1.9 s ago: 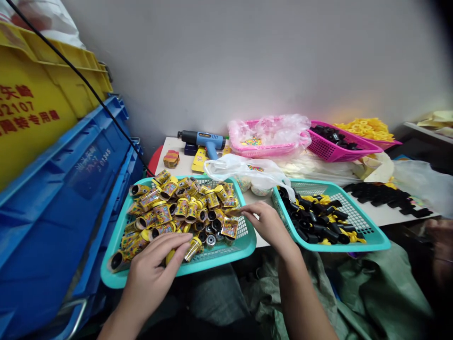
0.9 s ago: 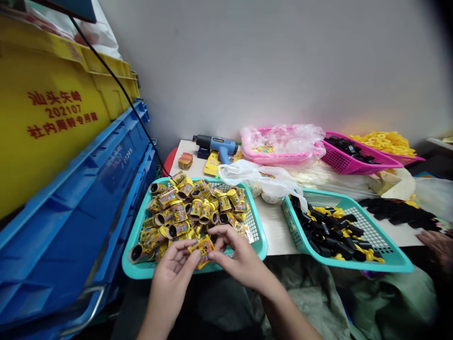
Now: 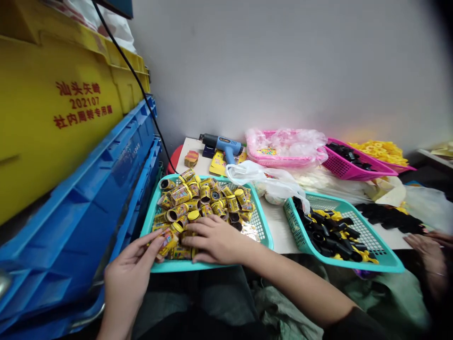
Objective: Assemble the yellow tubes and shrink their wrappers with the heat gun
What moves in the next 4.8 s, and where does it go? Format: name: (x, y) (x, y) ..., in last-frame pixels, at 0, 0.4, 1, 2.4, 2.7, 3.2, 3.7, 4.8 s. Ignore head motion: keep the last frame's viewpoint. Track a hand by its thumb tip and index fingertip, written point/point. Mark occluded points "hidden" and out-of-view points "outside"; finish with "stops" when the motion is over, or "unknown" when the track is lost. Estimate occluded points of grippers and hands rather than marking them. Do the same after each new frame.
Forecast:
yellow printed shrink wrapper: (167, 242) (167, 241) (168, 243) (202, 249) (209, 249) (209, 257) (203, 244) hidden
black tube with yellow cap: hidden hidden hidden (224, 242) (226, 242) (215, 256) (205, 244) hidden
yellow printed shrink wrapper: hidden hidden hidden hidden hidden (258, 236) (258, 236) (170, 243)
left hand: (162, 236)/(158, 231) (163, 235)/(160, 233) (159, 239)/(160, 235) (197, 243)/(199, 236) (206, 243)/(207, 237) (218, 265)/(217, 249) (210, 250)/(214, 233) (174, 243)/(165, 228)
right hand: (196, 254)/(196, 240) (205, 237)/(207, 232) (209, 236)/(215, 236) (231, 254)/(224, 232) (233, 251)/(222, 235) (231, 255)/(210, 238) (257, 230)/(255, 221) (215, 225)/(209, 213)

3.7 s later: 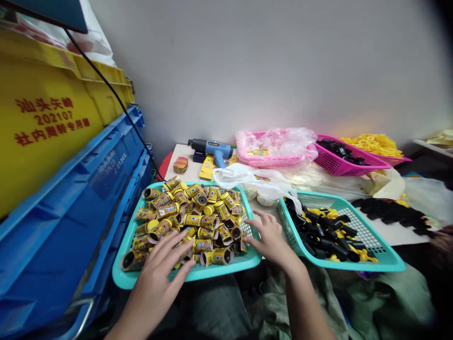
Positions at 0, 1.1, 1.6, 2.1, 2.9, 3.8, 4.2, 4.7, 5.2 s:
yellow printed shrink wrapper: (242, 242) (148, 256) (157, 261) (149, 262) (173, 256) (177, 262) (187, 252) hidden hidden
black tube with yellow cap: hidden hidden hidden hidden (195, 245) (183, 261) (189, 250) hidden hidden
yellow printed shrink wrapper: hidden hidden hidden hidden hidden (244, 242) (244, 236) (245, 232) (198, 249)
left hand: (189, 261)/(193, 242) (144, 256)/(141, 240) (147, 258)/(151, 244) (135, 265)/(140, 254) (165, 251)/(167, 245) (186, 269)/(186, 253) (191, 264)/(193, 245) (184, 259)/(191, 246) (194, 251)/(188, 238)
right hand: (245, 234)/(243, 225) (199, 232)/(193, 221) (194, 223)/(196, 221) (190, 227)/(194, 220) (202, 249)/(201, 228) (198, 255)/(185, 242) (234, 237)/(232, 232) (253, 229)/(245, 218) (209, 254)/(208, 239)

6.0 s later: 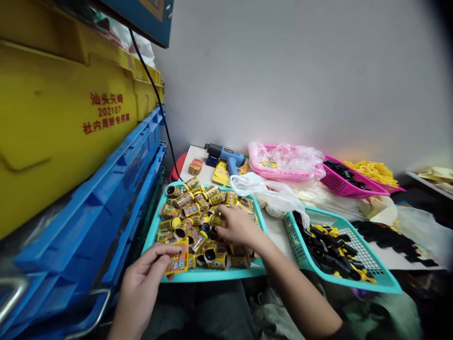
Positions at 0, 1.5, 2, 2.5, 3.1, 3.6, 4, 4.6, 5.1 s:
yellow printed shrink wrapper: (177, 258) (197, 252) (214, 254) (226, 267) (221, 243) hidden hidden hidden hidden
black tube with yellow cap: hidden (218, 244) (213, 253) (221, 267) (214, 242) hidden hidden hidden hidden
yellow printed shrink wrapper: hidden hidden (271, 247) (271, 247) (256, 241) (253, 237) (213, 250) (185, 258) (178, 247)
left hand: (169, 251)/(175, 251) (191, 244)/(186, 239) (218, 260)/(213, 242) (224, 266)/(223, 251) (216, 248)/(220, 240) (247, 243)/(242, 224) (210, 255)/(202, 231) (186, 253)/(189, 247) (176, 245)/(174, 242)
right hand: (218, 231)/(218, 219) (231, 243)/(222, 233) (224, 257)/(217, 242) (239, 255)/(226, 239) (264, 240)/(258, 241) (258, 243)/(255, 242) (219, 231)/(220, 229) (220, 221)/(215, 214) (222, 239)/(215, 230)

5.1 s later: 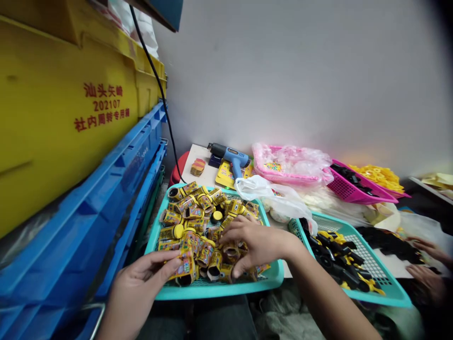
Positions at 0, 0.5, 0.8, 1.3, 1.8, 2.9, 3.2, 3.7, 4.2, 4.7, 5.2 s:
yellow printed shrink wrapper: (183, 263) (183, 267) (207, 269) (235, 274) (245, 293) hidden hidden hidden hidden hidden hidden
black tube with yellow cap: (217, 217) (221, 209) (235, 261) (251, 270) (252, 290) hidden hidden hidden hidden hidden hidden
yellow printed shrink wrapper: hidden hidden hidden hidden (290, 269) (256, 264) (225, 271) (192, 270) (180, 273) (216, 271) (234, 285)
black tube with yellow cap: hidden hidden hidden hidden hidden hidden hidden hidden (224, 210) (234, 266) (233, 281)
left hand: (181, 261)/(177, 255) (179, 261)/(178, 254) (204, 261)/(197, 254) (230, 271)/(227, 260) (247, 299)/(244, 278) (247, 266)/(243, 248) (227, 264)/(209, 238) (187, 267)/(184, 260) (176, 266)/(174, 257) (206, 266)/(202, 258) (238, 286)/(235, 270)
right hand: (229, 251)/(221, 240) (225, 216)/(221, 206) (244, 261)/(232, 245) (255, 269)/(241, 255) (263, 277)/(228, 257) (260, 271)/(253, 260) (237, 274)/(232, 254) (213, 212)/(216, 207) (224, 216)/(225, 206) (244, 275)/(236, 255) (252, 285)/(233, 260)

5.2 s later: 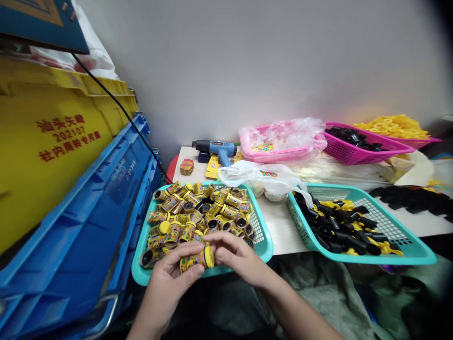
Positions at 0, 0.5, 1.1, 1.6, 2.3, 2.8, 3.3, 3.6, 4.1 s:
teal basket of wrapped yellow tubes: (202, 230) (202, 230) (202, 230) (198, 232) (204, 238) (205, 240) (202, 235) stops
yellow printed shrink wrapper: (193, 262) (188, 234) hidden hidden hidden hidden hidden hidden hidden
black tube with yellow cap: (198, 260) (189, 232) hidden hidden hidden hidden hidden hidden hidden
left hand: (203, 264)/(202, 250) (195, 241)/(195, 227) (200, 240)/(198, 220) (208, 245)/(209, 225) (207, 251)/(207, 230) (201, 217)/(202, 220) (200, 221)/(201, 221) (200, 220)/(201, 216) (147, 244)/(153, 230)
right hand: (211, 260)/(202, 242) (249, 226)/(249, 227) (230, 230)/(225, 208) (211, 206)/(210, 207) (209, 210)/(212, 204) (222, 217)/(208, 218) (218, 198)/(217, 193) (218, 205)/(216, 197) (211, 211)/(207, 209)

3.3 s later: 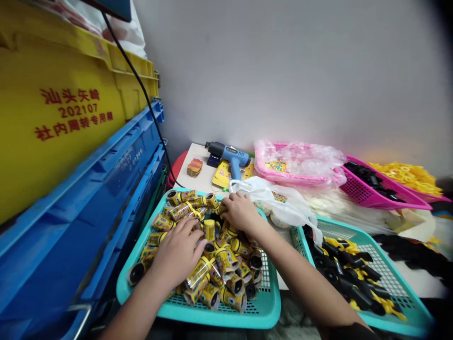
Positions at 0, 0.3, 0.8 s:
left hand: (202, 239)/(202, 237) (202, 239)/(203, 232) (140, 261)/(148, 242)
right hand: (223, 213)/(222, 206) (224, 222)/(222, 212) (219, 233)/(213, 228)

